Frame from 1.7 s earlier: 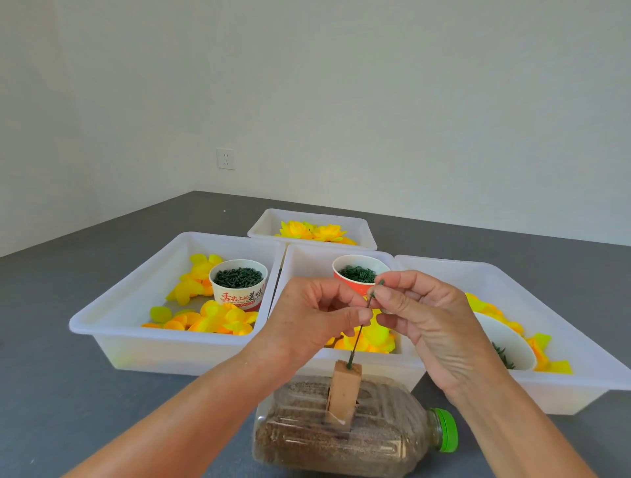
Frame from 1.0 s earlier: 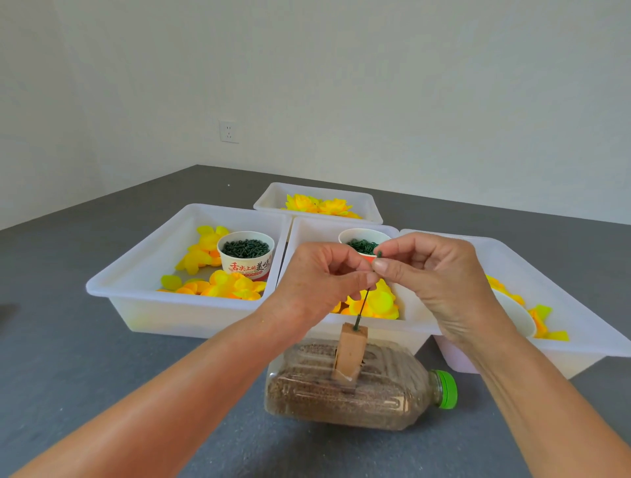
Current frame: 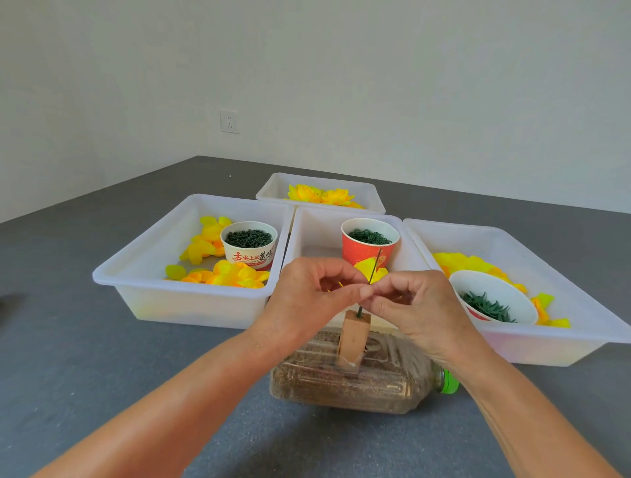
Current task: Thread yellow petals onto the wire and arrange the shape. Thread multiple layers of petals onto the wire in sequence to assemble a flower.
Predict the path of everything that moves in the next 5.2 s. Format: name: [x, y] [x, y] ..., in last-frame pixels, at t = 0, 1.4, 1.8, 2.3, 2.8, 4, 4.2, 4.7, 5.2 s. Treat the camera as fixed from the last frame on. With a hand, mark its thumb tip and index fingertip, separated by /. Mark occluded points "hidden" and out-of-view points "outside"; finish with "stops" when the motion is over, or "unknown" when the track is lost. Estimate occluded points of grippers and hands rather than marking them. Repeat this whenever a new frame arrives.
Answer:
yellow four-lobed petal layer: hidden [240, 247] [300, 205] [371, 210] [384, 222] [384, 245] [382, 246] [371, 275] [365, 298]
left hand: [370, 288]/[373, 285] [246, 240]/[248, 235] [288, 190]/[296, 186] [353, 192]/[365, 187] [368, 228]/[374, 207] [367, 246]/[371, 237] [365, 248]/[367, 238] [356, 265]/[365, 261] [353, 281]/[360, 277]
right hand: [354, 298]/[357, 298] [355, 304]/[362, 304] [356, 307]/[358, 297] [387, 211]/[383, 188] [376, 223]/[386, 209] [383, 253]/[389, 236] [377, 256]/[385, 241] [373, 278]/[369, 263] [381, 295]/[366, 287]

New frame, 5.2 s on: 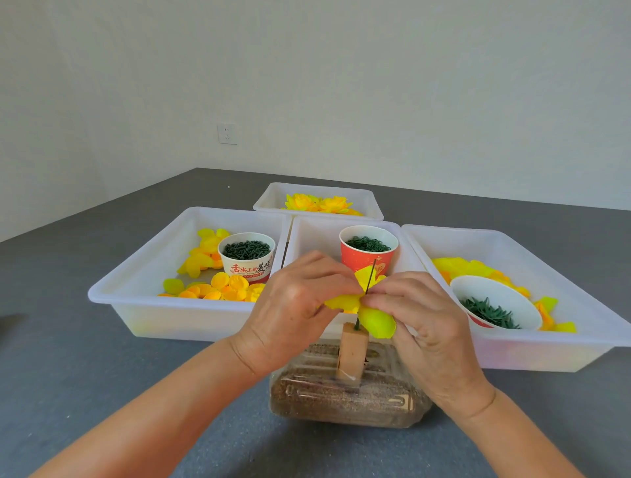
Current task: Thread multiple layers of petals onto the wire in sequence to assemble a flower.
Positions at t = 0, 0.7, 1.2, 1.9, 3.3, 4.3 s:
yellow four-lobed petal layer: [363, 309] [363, 327] [366, 329] [361, 330] [360, 319] [359, 323]
left hand: [350, 292]/[357, 289] [341, 314]/[350, 315] [349, 308]/[350, 318] [347, 308]/[351, 312] [351, 308]/[351, 304] [348, 316]/[357, 307]
right hand: [379, 306]/[363, 298] [384, 314]/[369, 316] [375, 310]/[366, 313] [371, 315]/[365, 314] [361, 330]/[366, 320] [360, 329]/[364, 322]

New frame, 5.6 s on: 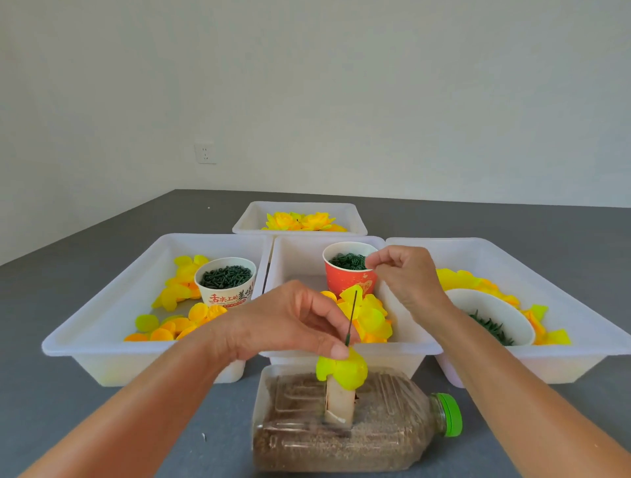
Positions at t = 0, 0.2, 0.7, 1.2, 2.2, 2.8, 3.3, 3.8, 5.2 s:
green plastic cage-shaped spacer: hidden hidden hidden hidden hidden hidden hidden [341, 234] [356, 295]
left hand: [344, 356]/[350, 342] [331, 280]/[338, 277] [315, 276]/[322, 278] [315, 275]/[321, 277] [314, 276]/[321, 279] [314, 278]/[321, 279] [314, 278]/[321, 281] [315, 278]/[322, 279] [361, 325]/[359, 320]
right hand: [380, 267]/[364, 262] [368, 252]/[357, 249] [352, 264]/[350, 261] [347, 259]/[338, 260] [346, 257]/[343, 261] [349, 252]/[347, 252] [336, 260]/[338, 259] [340, 234]/[338, 230] [355, 306]/[352, 291]

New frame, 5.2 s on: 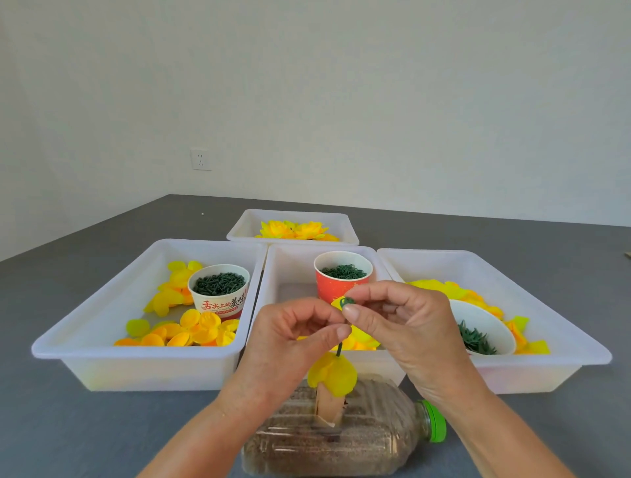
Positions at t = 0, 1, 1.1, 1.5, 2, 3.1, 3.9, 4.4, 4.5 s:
green plastic cage-shaped spacer: [347, 303] [347, 311] [348, 308] [343, 302] [345, 302] [342, 316] [332, 335] [338, 347] [338, 346]
left hand: [351, 332]/[349, 327] [347, 325]/[344, 322] [347, 328]/[347, 321] [347, 327]/[346, 324] [348, 328]/[349, 323] [349, 334]/[339, 320] [322, 335]/[334, 327] [333, 354]/[334, 346] [335, 353]/[335, 345]
right hand: [346, 313]/[343, 299] [338, 322]/[344, 304] [339, 316]/[343, 301] [335, 310]/[340, 296] [338, 308]/[338, 295] [332, 324]/[335, 316] [327, 342]/[330, 337] [340, 352]/[325, 337] [340, 355]/[330, 339]

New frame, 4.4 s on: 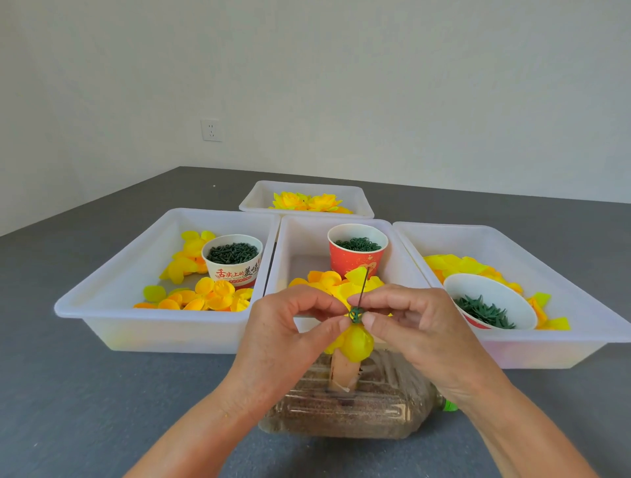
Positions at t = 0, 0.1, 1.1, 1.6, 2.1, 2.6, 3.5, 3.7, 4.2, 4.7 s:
green plastic cage-shaped spacer: [356, 314] [356, 314] [352, 326] stops
left hand: [350, 321]/[352, 313] [352, 321]/[353, 312] [346, 319]/[352, 321] [349, 320]/[355, 319] [346, 325]/[348, 328] [317, 302]/[324, 304] [327, 307]/[336, 308] [324, 311]/[331, 313] [365, 323]/[368, 318] [368, 327]/[358, 328]
right hand: [357, 320]/[343, 304] [357, 322]/[349, 306] [352, 324]/[351, 319] [347, 324]/[353, 321] [346, 328]/[350, 335] [345, 319]/[350, 322] [379, 302]/[369, 312] [367, 319]/[362, 316] [344, 336]/[345, 326] [368, 288]/[366, 268]

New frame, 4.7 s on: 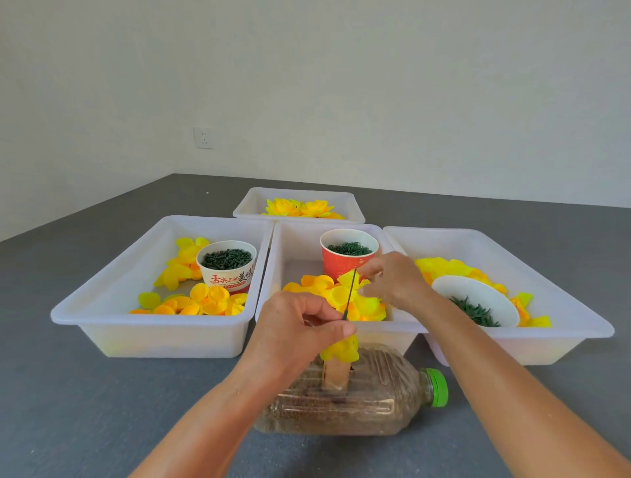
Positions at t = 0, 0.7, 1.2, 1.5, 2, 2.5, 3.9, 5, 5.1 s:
yellow-green four-lobed petal layer: [363, 296] [365, 258] [355, 254] [346, 260] [347, 215] [352, 250] [348, 299] [343, 313] [345, 313]
left hand: [358, 326]/[349, 328] [356, 327]/[350, 327] [323, 275]/[315, 216] [312, 254]/[317, 258] [338, 229]/[342, 223] [342, 253]/[345, 244] [335, 286]/[348, 270] [325, 305]/[337, 274] [321, 328]/[324, 292]
right hand: [360, 291]/[357, 272] [367, 256]/[368, 253] [360, 251]/[347, 245] [344, 253]/[339, 227] [359, 222]/[358, 209] [348, 249]/[346, 243] [360, 285]/[357, 281] [352, 315]/[345, 307] [353, 314]/[346, 306]

